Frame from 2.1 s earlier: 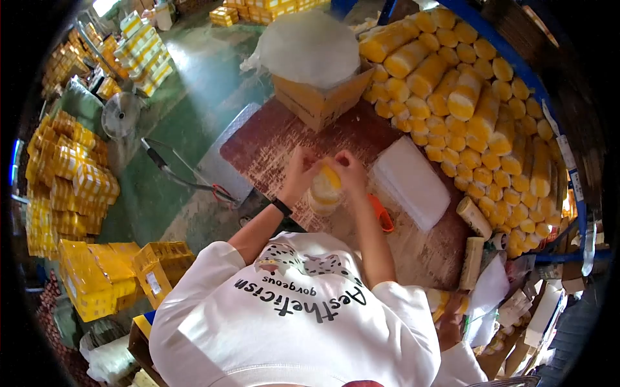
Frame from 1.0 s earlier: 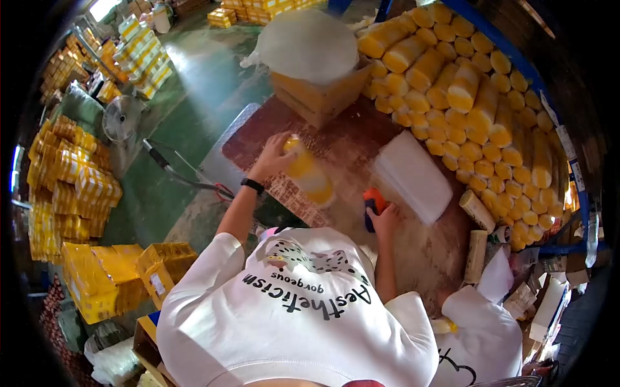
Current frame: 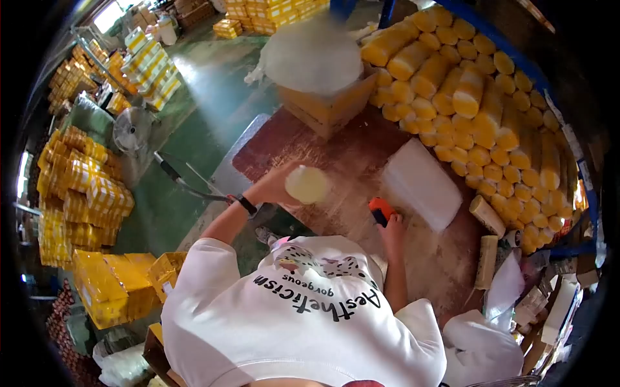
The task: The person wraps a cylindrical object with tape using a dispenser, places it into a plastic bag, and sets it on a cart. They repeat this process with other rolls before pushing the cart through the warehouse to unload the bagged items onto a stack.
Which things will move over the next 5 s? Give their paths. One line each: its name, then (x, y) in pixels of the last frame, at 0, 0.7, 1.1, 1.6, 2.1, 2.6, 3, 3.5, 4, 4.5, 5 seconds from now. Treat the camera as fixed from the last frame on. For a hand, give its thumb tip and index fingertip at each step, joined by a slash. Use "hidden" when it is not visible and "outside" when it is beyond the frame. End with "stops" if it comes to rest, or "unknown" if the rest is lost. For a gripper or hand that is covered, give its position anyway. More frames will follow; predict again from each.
cylindrical roll with yellow tape: (307, 185) (302, 182) (303, 184) (304, 209) stops
orange and blue tape dispenser: (382, 212) (383, 215) (382, 214) (351, 191) (300, 192) (287, 178) (298, 149) (317, 157) (362, 196) (380, 215) (374, 221)
left hand: (301, 203)/(307, 167) (313, 196)/(295, 168) (313, 193)/(297, 174) (307, 224)/(299, 203) (274, 225)/(272, 212) (240, 179)/(243, 177) (190, 153)/(182, 146) (189, 166)/(187, 165) (283, 143)/(281, 139) (292, 157)/(292, 157) (298, 182)/(298, 185)
right hand: (379, 224)/(391, 212) (307, 182)/(311, 178) (380, 223)/(391, 216) (357, 208)/(359, 190) (318, 202)/(311, 191) (305, 198)/(304, 178) (303, 170)/(311, 160) (324, 176)/(334, 162) (364, 213)/(370, 204) (391, 211)/(397, 219) (381, 216)/(388, 224)

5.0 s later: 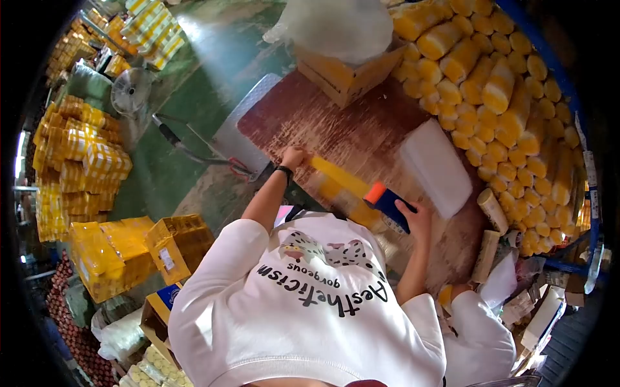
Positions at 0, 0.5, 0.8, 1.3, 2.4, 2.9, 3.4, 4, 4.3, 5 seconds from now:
cylindrical roll with yellow tape: (347, 198) (347, 198) (353, 202) (358, 204) (292, 161) (292, 153) (296, 158) (295, 161) (295, 164) (282, 155)
orange and blue tape dispenser: (390, 206) (389, 213) (392, 212) (412, 245) (297, 141) (296, 119) (291, 114) (281, 117) (304, 130) (329, 182)
left hand: (308, 151)/(308, 154) (310, 170)/(304, 154) (348, 186)/(358, 173) (346, 209)/(358, 178) (301, 166)/(264, 132) (303, 152)/(267, 136) (298, 155)/(274, 141) (288, 145)/(265, 137) (283, 142)/(267, 128) (268, 146)/(269, 129)
right hand: (398, 202)/(403, 210) (397, 208)/(402, 216) (399, 206)/(403, 213) (419, 244)/(418, 246) (290, 133)/(317, 128) (278, 94)/(286, 87) (277, 84)/(276, 81) (266, 88)/(266, 85) (305, 98)/(300, 90) (339, 185)/(342, 173)

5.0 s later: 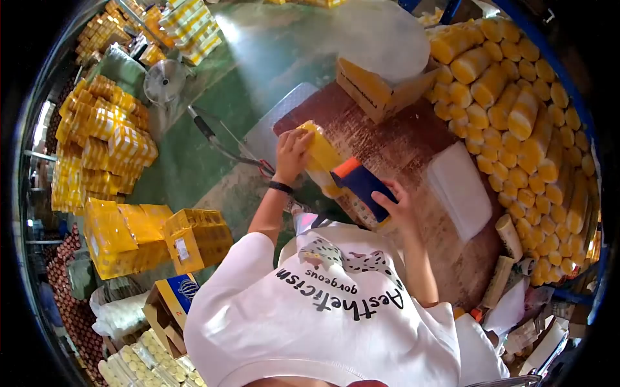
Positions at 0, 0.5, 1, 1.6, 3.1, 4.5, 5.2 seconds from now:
cylindrical roll with yellow tape: (321, 160) (324, 155) (320, 145) (319, 138) (322, 125) (301, 122) (306, 122)
orange and blue tape dispenser: (364, 190) (352, 199) (328, 141) (324, 158) (347, 148) (327, 136) (387, 148)
left hand: (308, 150)/(312, 133) (316, 152)/(327, 128) (324, 113)/(317, 107) (327, 113)/(323, 106) (312, 134)/(333, 101) (300, 105)/(297, 86) (301, 113)/(302, 85)
right hand: (374, 193)/(377, 183) (358, 208)/(359, 205) (325, 136)/(332, 145) (315, 148)/(324, 157) (345, 144)/(355, 150) (322, 127)/(335, 129) (380, 158)/(395, 147)

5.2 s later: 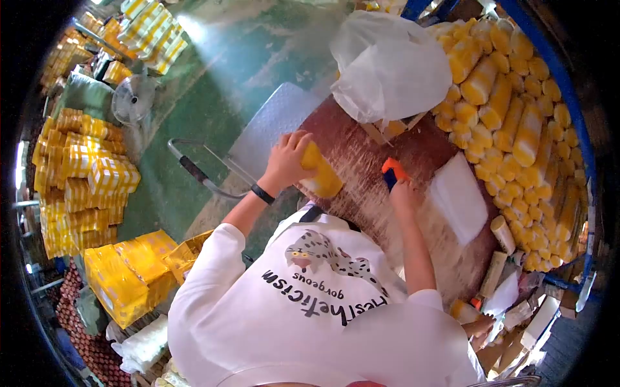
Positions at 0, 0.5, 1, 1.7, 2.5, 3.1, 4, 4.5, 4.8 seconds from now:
cylindrical roll with yellow tape: (317, 171) (319, 173) (395, 182) (521, 118) (484, 81) hidden hidden hidden hidden
grey platform cart: (266, 131) (266, 131) (266, 131) (266, 131) (266, 131) (266, 131) (236, 157) hidden hidden
left hand: (314, 169)/(311, 135) (323, 170)/(318, 143) (336, 168)/(335, 159) (330, 229)/(324, 218) (304, 270)/(295, 265) (250, 263)/(244, 258) (257, 304)/(261, 304) (171, 271)/(175, 271) (147, 251)/(150, 250)
right hand: (389, 189)/(403, 176) (316, 194)/(325, 167) (404, 200)/(392, 192) (495, 119)/(508, 111) (512, 81)/(513, 79) (244, 245)/(237, 233) (200, 175)/(201, 174) (133, 182)/(133, 181) (128, 190)/(128, 189)

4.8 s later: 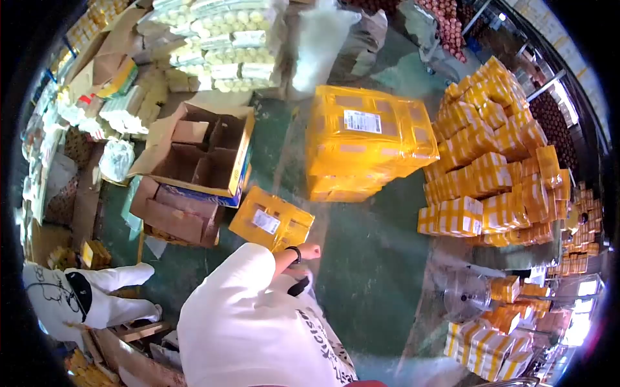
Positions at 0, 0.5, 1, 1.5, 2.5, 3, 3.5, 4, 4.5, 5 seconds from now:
grey platform cart: hidden hidden (375, 287) (401, 274) (411, 252) (417, 229) (432, 205) (445, 170) (428, 130) (407, 95)
left hand: (320, 254)/(318, 254) (302, 246)/(298, 243) (348, 211)/(345, 213) (376, 218)/(376, 214) (397, 293)/(401, 289) (418, 267)/(419, 265) (439, 235)/(440, 230) (452, 192)/(450, 188) (450, 147)/(448, 144) (441, 113)/(438, 109)
right hand: (377, 312)/(376, 314) (384, 317)/(383, 319) (400, 307)/(399, 309) (388, 289)/(388, 290) (418, 313)/(417, 303) (440, 287)/(437, 277) (460, 250)/(456, 241) (471, 199)/(466, 194) (464, 153)/(461, 148) (448, 102)/(444, 99)

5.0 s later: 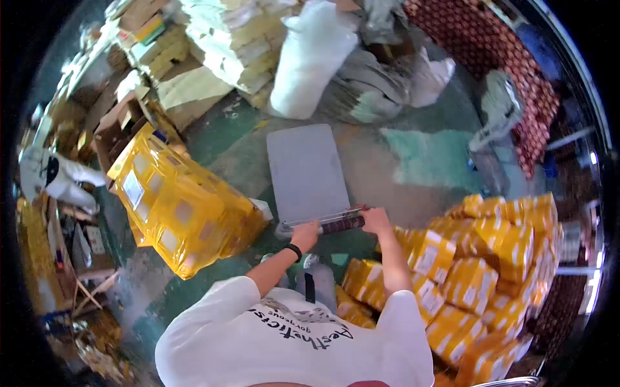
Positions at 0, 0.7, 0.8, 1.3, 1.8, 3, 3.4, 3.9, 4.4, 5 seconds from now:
grey platform cart: (308, 176) (240, 120) (236, 112) (229, 88) (232, 78) hidden hidden outside stops
left hand: (313, 234)/(314, 225) (262, 148)/(260, 144) (254, 137)/(252, 133) (213, 132)/(212, 128) (255, 87)/(249, 91) (180, 83)/(178, 87) (169, 21)/(170, 22) outside outside outside
right hand: (366, 224)/(362, 216) (300, 118)/(294, 117) (291, 108)/(286, 108) (256, 97)/(252, 96) (277, 74)/(278, 75) outside outside outside outside outside

